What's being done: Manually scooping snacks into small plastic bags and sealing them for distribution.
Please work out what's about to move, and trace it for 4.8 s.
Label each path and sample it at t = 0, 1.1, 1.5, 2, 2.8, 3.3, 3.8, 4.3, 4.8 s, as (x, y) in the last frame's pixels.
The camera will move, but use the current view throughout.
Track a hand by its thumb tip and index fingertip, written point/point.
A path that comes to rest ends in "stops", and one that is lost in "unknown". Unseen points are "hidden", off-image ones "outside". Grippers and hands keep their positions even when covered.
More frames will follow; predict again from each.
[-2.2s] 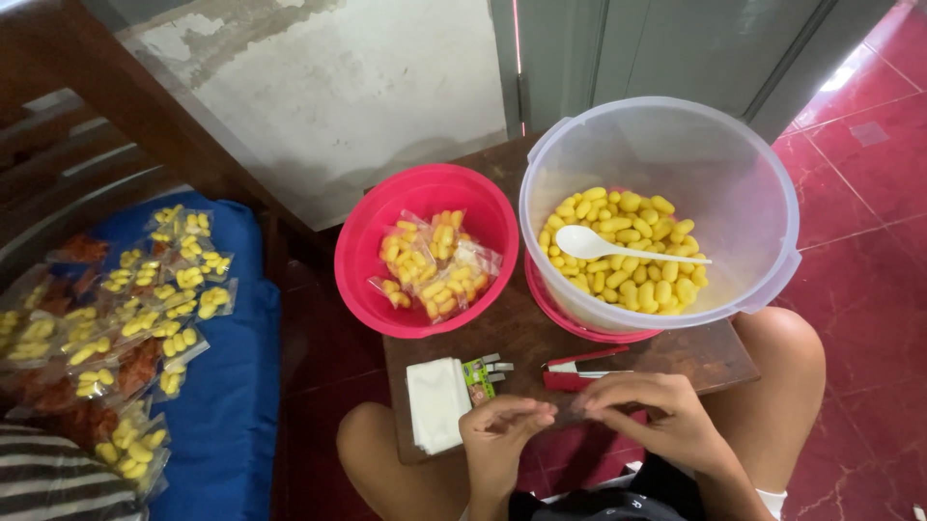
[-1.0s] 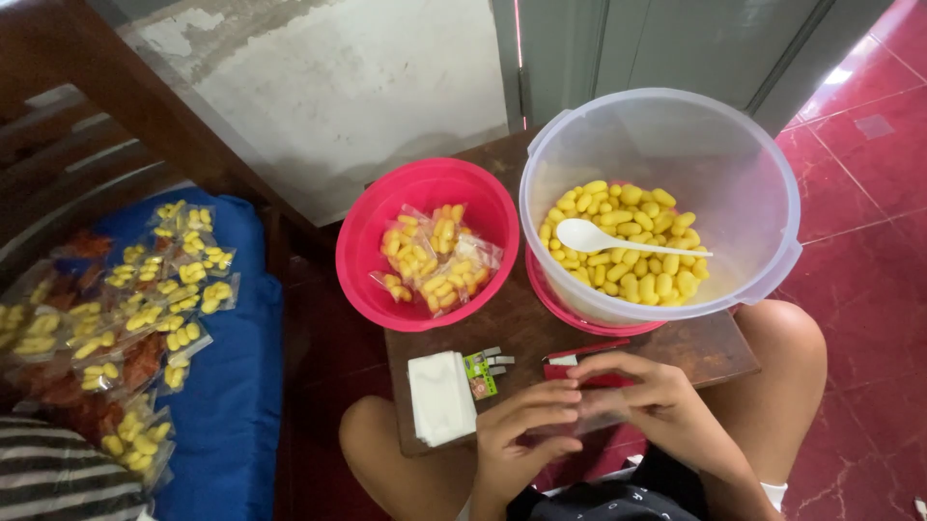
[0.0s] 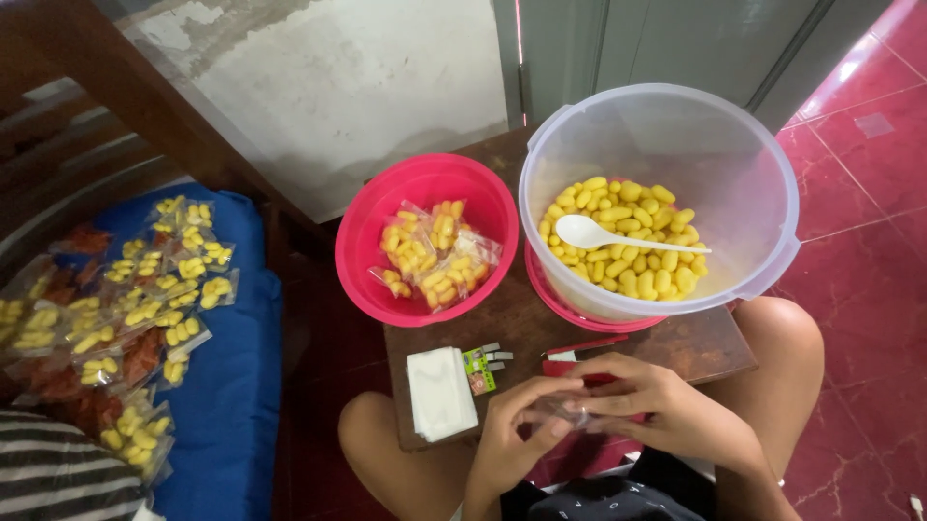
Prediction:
small clear plastic bag: (569, 411) (589, 395) (582, 400) (575, 399) (577, 405) (581, 405) (587, 402) (586, 400) (589, 392)
white plastic spoon: (608, 237) (608, 237) (604, 238) (606, 226) (639, 226) (633, 242) (639, 270) (622, 263) (631, 252)
left hand: (568, 424)/(578, 387) (561, 398)/(577, 369) (553, 401)/(573, 379) (552, 402)/(570, 378) (555, 406)/(571, 385) (557, 407)/(577, 384) (563, 406)/(581, 381) stops
right hand: (599, 435)/(571, 412) (689, 234)/(666, 226) (643, 259)/(649, 249) (661, 224)/(614, 209) (676, 215)/(668, 223) (670, 231)/(662, 225) (663, 259)/(660, 262) (653, 257)/(628, 257) (673, 240)/(645, 245)

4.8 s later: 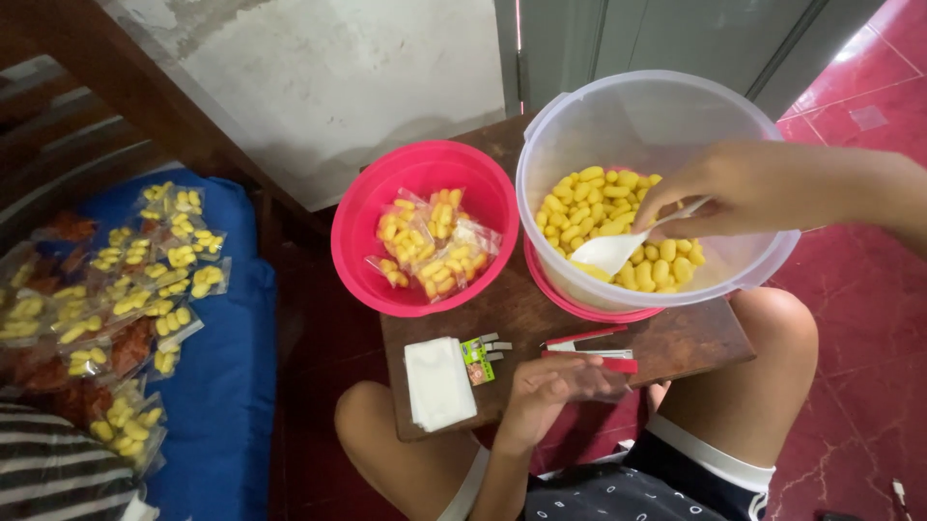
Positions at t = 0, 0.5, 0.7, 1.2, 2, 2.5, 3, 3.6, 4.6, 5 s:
small clear plastic bag: (587, 382) (558, 370) (560, 366) (568, 370) (565, 375) (568, 375) (564, 374) (563, 387) (546, 307) (546, 306)
white plastic spoon: (632, 242) (654, 223) (641, 238) (608, 252) (592, 241) (619, 255) (618, 233) (644, 197) (679, 211) (678, 223)
long yellow puffed snack: hidden hidden hidden hidden hidden hidden (573, 263) (590, 229) (627, 249) (631, 269)
left hand: (564, 389)/(582, 360) (541, 375)/(559, 343) (543, 373)/(555, 343) (556, 377)/(570, 346) (553, 382)/(572, 348) (554, 384)/(576, 348) (554, 381)/(569, 347) (555, 397)/(573, 355) (547, 335)/(525, 291) (546, 333)/(528, 284)
right hand: (674, 230)/(646, 236) (703, 214)/(676, 215) (679, 230)/(660, 236) (636, 245)/(621, 242) (615, 232)/(606, 233) (650, 246)/(639, 256) (657, 225)/(636, 230) (700, 187)/(660, 184) (738, 187)/(697, 195) (739, 191)/(698, 205)

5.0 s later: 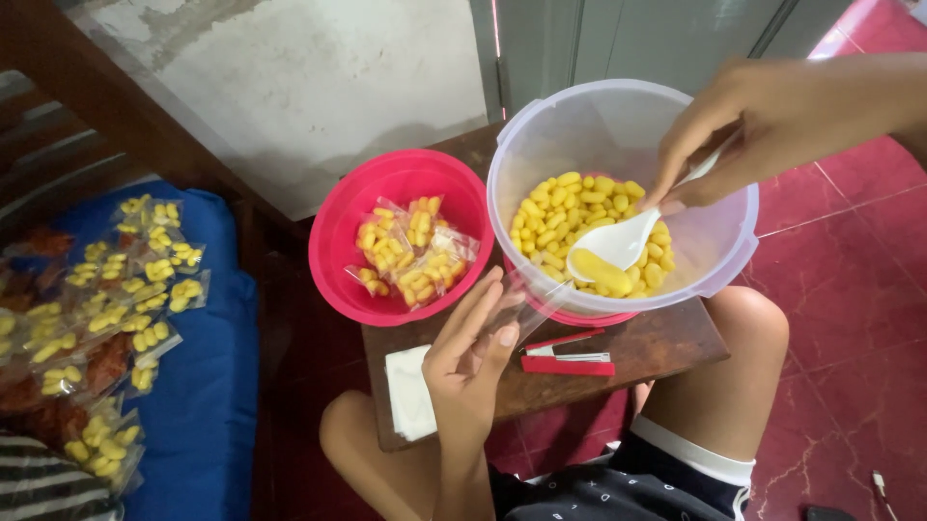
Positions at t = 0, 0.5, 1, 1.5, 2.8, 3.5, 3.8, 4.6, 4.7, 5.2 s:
small clear plastic bag: (516, 308) (509, 302) (482, 295) (518, 315) (521, 319) (523, 318) (514, 316) (518, 322) stops
white plastic spoon: (642, 224) (613, 234) (545, 240) (566, 249) (561, 237) (568, 282) (558, 276) (587, 289) (583, 277) (581, 291)
long yellow puffed snack: (600, 271) (599, 265) (544, 255) (566, 266) (535, 277) (527, 322) (512, 319) (515, 331) (519, 328) (518, 336)
left hand: (515, 334)/(498, 286) (535, 320)/(524, 279) (512, 303)/(440, 248) (531, 316)/(516, 273) (533, 331)/(522, 282) (542, 337)/(530, 282) (530, 334)/(520, 283) (533, 346)/(526, 292) (530, 345)/(527, 295) (530, 344)/(520, 291)
right hand: (701, 193)/(662, 207) (658, 207)/(624, 222) (639, 224)/(572, 210) (654, 226)/(589, 220) (690, 215)/(621, 208) (663, 259)/(607, 255) (669, 265)/(604, 258) (662, 288)/(635, 235) (679, 275)/(648, 194) (645, 285)/(640, 227)

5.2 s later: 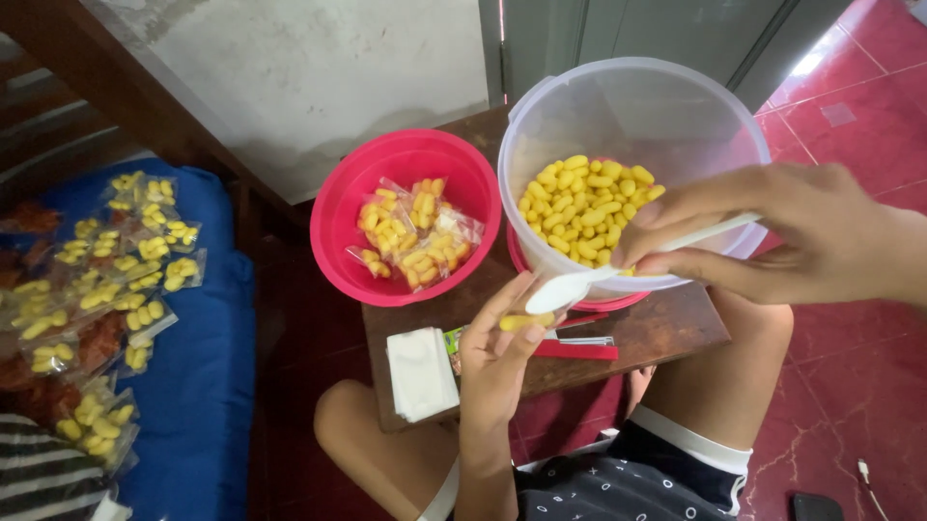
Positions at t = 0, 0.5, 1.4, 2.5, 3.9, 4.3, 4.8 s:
small clear plastic bag: (529, 307) (535, 301) (518, 293) (516, 227) (525, 260) stops
white plastic spoon: (597, 275) (589, 285) (665, 176) (619, 223) (648, 184) (677, 174) (648, 208)
long yellow puffed snack: (526, 321) (513, 322) (504, 311) (488, 243) (491, 272) (491, 276) (504, 280)
yellow puffed snack: hidden hidden hidden hidden (577, 225) (625, 195) (578, 241)
left hand: (538, 329)/(528, 277) (534, 325)/(526, 280) (512, 308)/(512, 266) (514, 261)/(501, 202) (496, 267)/(510, 230) (497, 269)/(508, 240) (503, 271)/(503, 277)
right hand: (663, 269)/(662, 209) (642, 288)/(622, 241) (700, 164)/(681, 141) (664, 196)/(633, 200) (722, 151)/(702, 142) (769, 141)/(752, 121) (732, 188)/(715, 166)

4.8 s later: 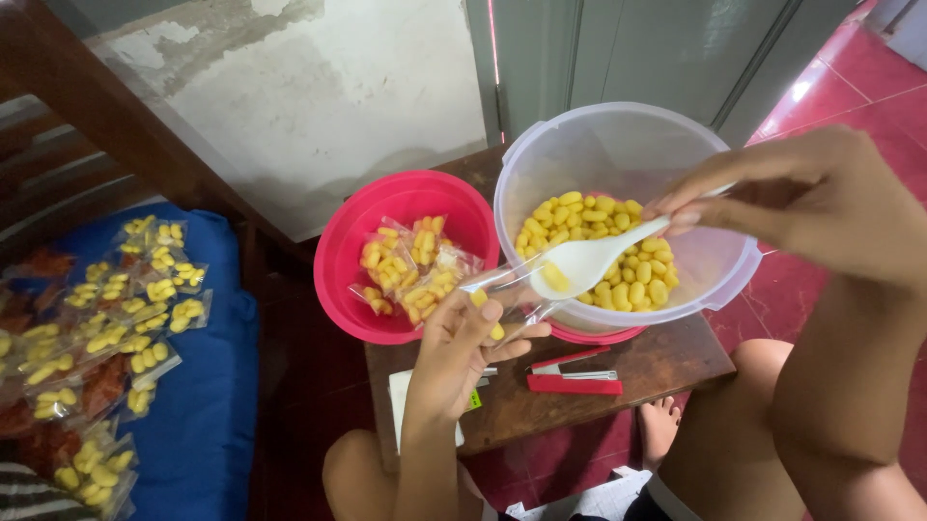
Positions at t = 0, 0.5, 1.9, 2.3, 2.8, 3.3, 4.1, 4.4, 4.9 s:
small clear plastic bag: (507, 300) (506, 294) (496, 290) (469, 272) (464, 274) (460, 276) (458, 271) (463, 271) (467, 276)
white plastic spoon: (617, 245) (593, 243) (591, 246) (650, 175) (597, 226) (573, 268) (581, 245) (582, 234) (603, 210)
long yellow puffed snack: (487, 314) (486, 299) (476, 302) (444, 288) (436, 286) (427, 293) (437, 285) (442, 287) (445, 290)
yellow puffed snack: (553, 276) (514, 304) (504, 300) (472, 284) (457, 282) (457, 291) (462, 287) (469, 288) (470, 294)
yellow puffed snack: hidden hidden hidden hidden hidden hidden (528, 273) (525, 265) (559, 228)
left hand: (485, 306)/(487, 312) (499, 305)/(509, 267) (506, 310)/(495, 262) (462, 287)/(470, 249) (469, 285)/(447, 241) (475, 307)/(459, 267) (459, 291)/(452, 249) (466, 294)/(461, 259) (467, 296)/(465, 263)
right hand: (694, 226)/(675, 205) (706, 247)/(665, 251) (699, 241)/(657, 240) (761, 147)/(755, 162) (629, 226)/(605, 209) (602, 263)/(583, 266) (640, 228)/(614, 213) (642, 213)/(621, 198) (673, 187)/(651, 174)

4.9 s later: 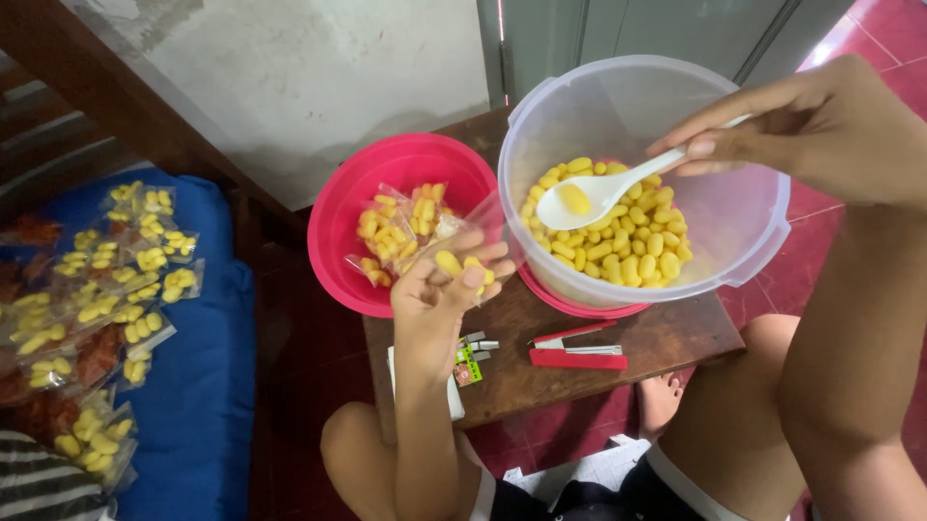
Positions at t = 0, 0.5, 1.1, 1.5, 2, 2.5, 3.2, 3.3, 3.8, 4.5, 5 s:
small clear plastic bag: (475, 252) (487, 255) (521, 282) (513, 271) (508, 272) (505, 271) (501, 273) (498, 272) (475, 258) (481, 247) (490, 269)
white plastic spoon: (624, 181) (656, 172) (596, 243) (612, 227) (593, 232) (590, 243) (579, 243) (579, 242) (646, 143) (631, 205) (622, 236)
long yellow puffed snack: (452, 266) (466, 269) (504, 284) (487, 277) (484, 282) (478, 280) (479, 284) (477, 284) (450, 274) hidden hidden
yellow puffed snack: (478, 271) (491, 277) (531, 298) (514, 287) (507, 285) hidden hidden hidden hidden hidden hidden
yellow puffed snack: (575, 200) (600, 192) (527, 273) (519, 270) (503, 267) (501, 271) (494, 270) (491, 271) (466, 262) (465, 260) (473, 274)
left hand: (475, 273)/(473, 238) (493, 282)/(479, 230) (531, 297)/(518, 246) (515, 292)/(502, 240) (522, 299)/(505, 247) (518, 299)/(498, 240) (526, 313)/(510, 252) (524, 312)/(511, 243) (487, 275)/(472, 248) (483, 271)/(482, 221) (481, 277)/(479, 243)
right hand: (705, 155)/(680, 140) (746, 129)/(729, 117) (707, 260)/(656, 247) (749, 206)/(720, 186) (717, 219)/(677, 227) (712, 234)/(676, 247) (708, 237)/(672, 258) (714, 232)/(671, 257) (719, 144)/(703, 113) (686, 226)/(632, 209) (686, 237)/(608, 207)

